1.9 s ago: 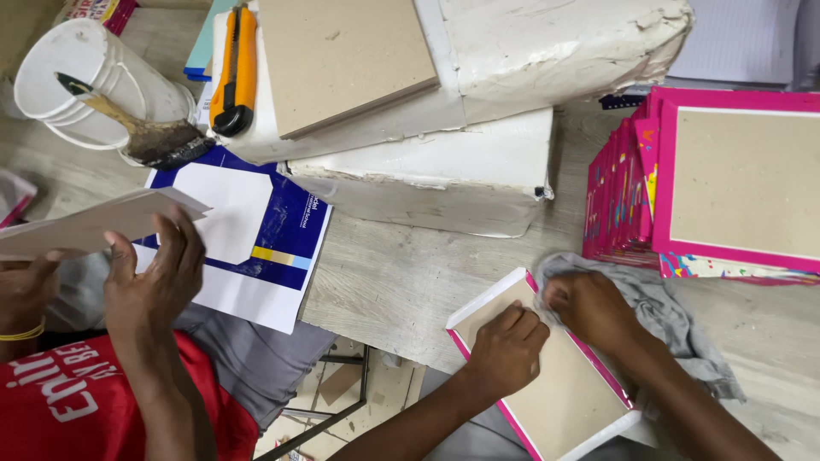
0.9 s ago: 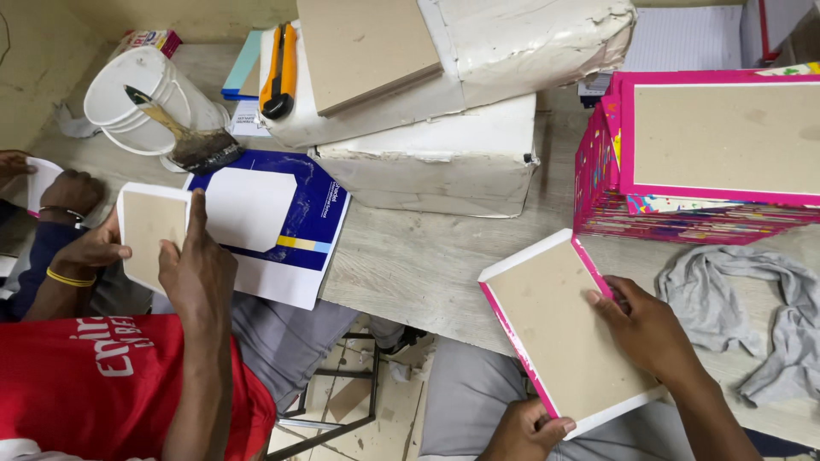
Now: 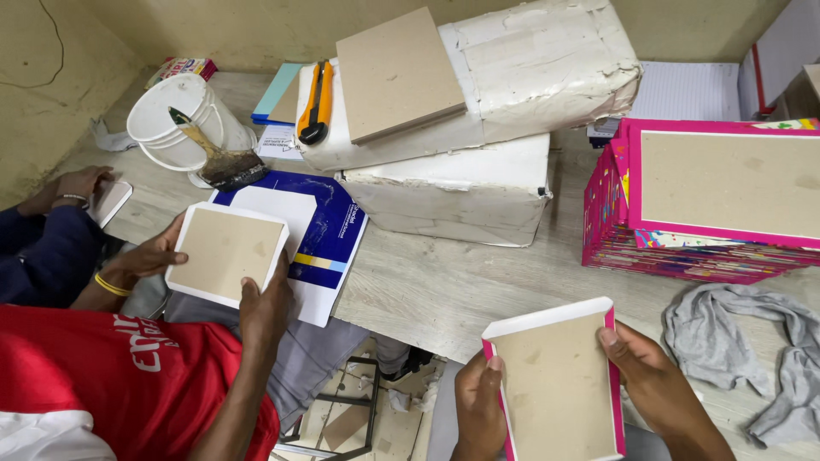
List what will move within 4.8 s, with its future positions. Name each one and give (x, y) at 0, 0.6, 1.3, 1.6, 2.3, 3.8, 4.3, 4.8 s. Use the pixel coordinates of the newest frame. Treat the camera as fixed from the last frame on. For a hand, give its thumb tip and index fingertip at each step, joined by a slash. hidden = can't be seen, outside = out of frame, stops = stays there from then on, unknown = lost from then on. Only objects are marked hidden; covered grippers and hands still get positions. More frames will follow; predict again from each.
pink-edged cardboard book cover: (555, 388) (591, 392) (672, 449) (670, 446) (680, 426) (571, 412) (540, 427) (540, 417)
left hand: (500, 362)/(525, 358) (488, 374)/(480, 400) (581, 378)/(589, 386) (584, 368)/(577, 386) (585, 349)/(579, 368) (592, 375)/(585, 383) (590, 384)/(585, 388) (565, 346)/(571, 364)
right hand: (605, 338)/(575, 337) (621, 330)/(599, 358) (596, 385)/(605, 409) (596, 385)/(603, 409) (596, 364)/(606, 383) (601, 372)/(594, 371) (614, 389)/(613, 386) (583, 389)/(565, 349)

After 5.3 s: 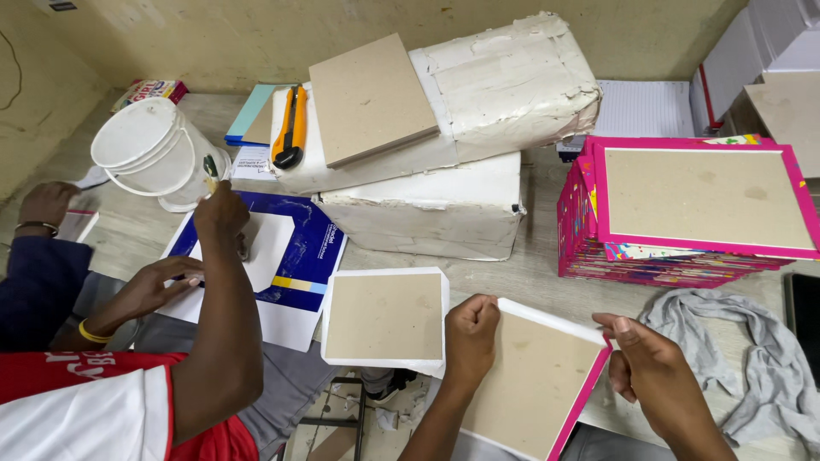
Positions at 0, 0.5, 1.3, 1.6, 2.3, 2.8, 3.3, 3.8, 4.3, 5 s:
pink-edged cardboard book cover: (525, 387) (544, 386) (555, 377) (549, 380) (528, 382) (528, 384) (527, 381) (536, 390) (599, 392) (563, 346)
gray cloth rag: (733, 352) (733, 352) (733, 352) (733, 352) (680, 327) (672, 327) (734, 355) (741, 358) stops
left hand: (491, 317)/(473, 333) (519, 304)/(492, 314) (572, 342)/(567, 301) (571, 354)/(573, 315) (544, 365)/(554, 350) (543, 370)/(553, 352) (541, 348)/(536, 318) (551, 336)/(531, 337) (619, 347)/(610, 354) (450, 293)/(467, 301)
right hand: (623, 326)/(594, 327) (610, 335)/(593, 336) (585, 340)/(588, 314) (574, 366)/(588, 339) (572, 330)/(575, 337) (544, 322)/(552, 328) (712, 368)/(698, 332) (578, 347)/(586, 381) (609, 369)/(613, 391) (652, 411)/(649, 440)

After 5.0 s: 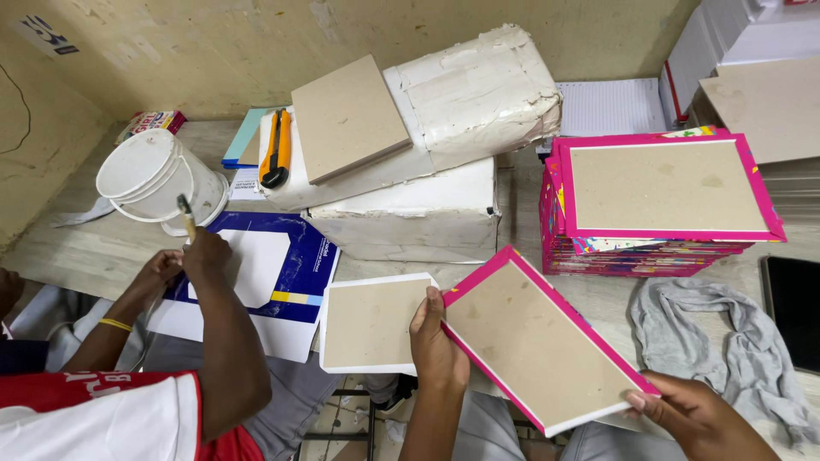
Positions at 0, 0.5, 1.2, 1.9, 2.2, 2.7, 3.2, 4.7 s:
pink-edged cardboard book cover: (542, 341) (533, 441) (541, 453) (528, 459) (527, 450) (523, 417) (552, 448) (558, 427)
left hand: (432, 296)/(449, 303) (573, 433)/(568, 410) (558, 414)/(555, 420) (545, 418)/(537, 441) (530, 391)/(503, 416) (460, 355)/(449, 394) (571, 399)/(556, 403) (482, 372)/(498, 383)
right hand: (631, 400)/(632, 429) (578, 426)/(574, 424) (573, 415)/(568, 421) (548, 427)/(540, 417) (554, 424)/(533, 392) (579, 412)/(552, 412) (562, 420)/(546, 408) (600, 365)/(589, 377)

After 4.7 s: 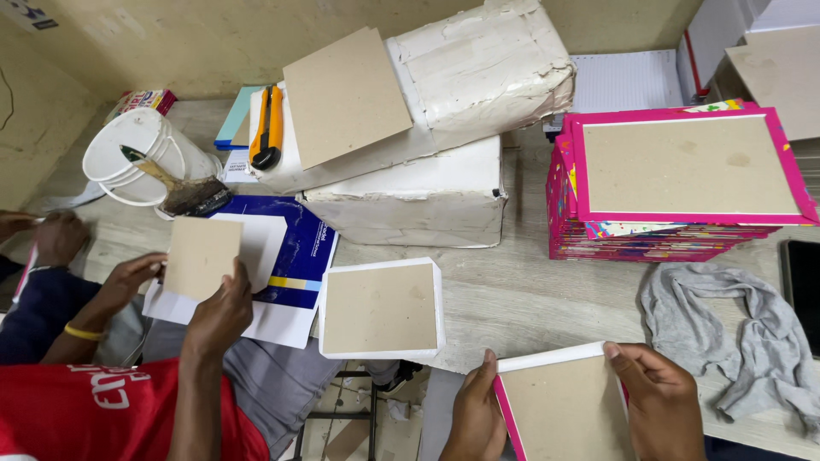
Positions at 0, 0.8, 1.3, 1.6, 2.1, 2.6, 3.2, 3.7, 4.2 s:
pink-edged cardboard book cover: (566, 416) (569, 350) (561, 369) (546, 380) (544, 394) (536, 397) (536, 398) (528, 391) (551, 347)
gray cloth rag: (724, 333) (724, 333) (724, 333) (724, 333) (666, 340) (614, 304) (642, 321) stops
left hand: (488, 360)/(504, 371) (527, 306)/(529, 281) (567, 338)/(551, 295) (564, 353)/(563, 312) (527, 362)/(548, 353) (519, 365)/(528, 364) (521, 365)/(524, 366) (522, 332)/(521, 312) (508, 299)/(510, 317)
right hand: (612, 354)/(599, 366) (607, 287)/(601, 284) (578, 337)/(597, 305) (573, 360)/(592, 335) (553, 337)/(544, 343) (545, 337)/(553, 341) (550, 319)/(537, 325) (693, 380)/(673, 380) (596, 394)/(584, 391)

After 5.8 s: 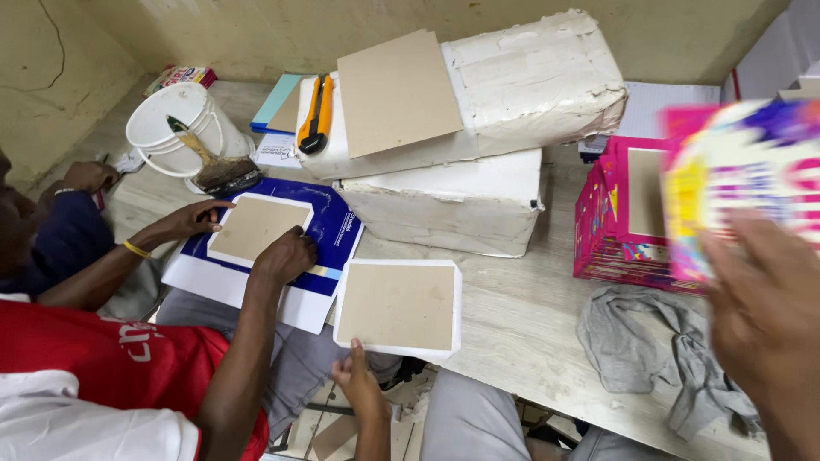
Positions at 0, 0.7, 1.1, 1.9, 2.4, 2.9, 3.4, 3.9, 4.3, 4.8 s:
pink-edged cardboard book cover: (762, 192) (718, 206) stops
cardboard book cover with white flaps: (398, 307) (387, 316) (530, 374) (553, 385) (561, 390) (561, 391) (560, 386) (564, 390) stops
gray cloth rag: (660, 348) (660, 348) (660, 348) (660, 348) (722, 373) (672, 337) (696, 345) (682, 337) (657, 331) (675, 341)
left hand: (333, 318)/(339, 318) (339, 335)/(338, 324) (569, 346)/(576, 341) (588, 368)/(598, 332) (569, 369)/(591, 357) (562, 379)/(584, 361) (586, 372)/(589, 327) (578, 366)/(564, 341) (568, 369)/(562, 355) (568, 369)/(566, 354)
right hand: (460, 314)/(424, 312) (656, 358)/(676, 339) (576, 361)/(574, 330) (600, 405)/(622, 376) (606, 373)/(595, 372) (603, 353)/(602, 362) (597, 355)/(599, 365) (581, 337)/(579, 345) (579, 338)/(572, 339) (565, 321)/(557, 326)

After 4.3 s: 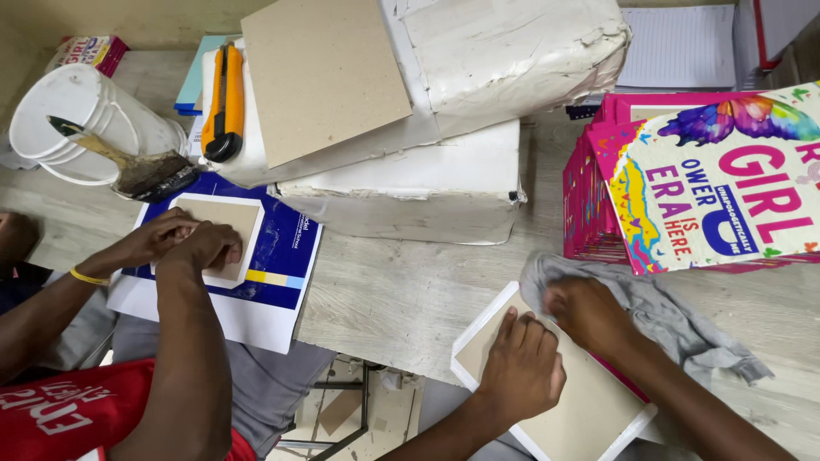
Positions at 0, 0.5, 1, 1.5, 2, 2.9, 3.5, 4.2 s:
cardboard book cover with white flaps: (553, 382) (552, 383) (557, 386) (555, 382) (570, 387) (565, 352) (547, 373) (549, 368)
gray cloth rag: (653, 314) (673, 324) (684, 332) (767, 333) (758, 338) (758, 338) (691, 332) (694, 340)
left hand: (557, 365)/(550, 349) (557, 366)/(554, 349) (548, 357)/(546, 337) (512, 418)/(519, 429) (511, 418)/(514, 393) (543, 328)/(528, 280) (553, 366)/(571, 347) (563, 361)/(571, 320)
right hand: (567, 321)/(560, 324) (552, 303)/(543, 309) (613, 357)/(614, 366) (718, 306)/(724, 322) (549, 421)/(546, 356) (593, 365)/(621, 328) (606, 360)/(604, 365) (627, 409)/(632, 415)

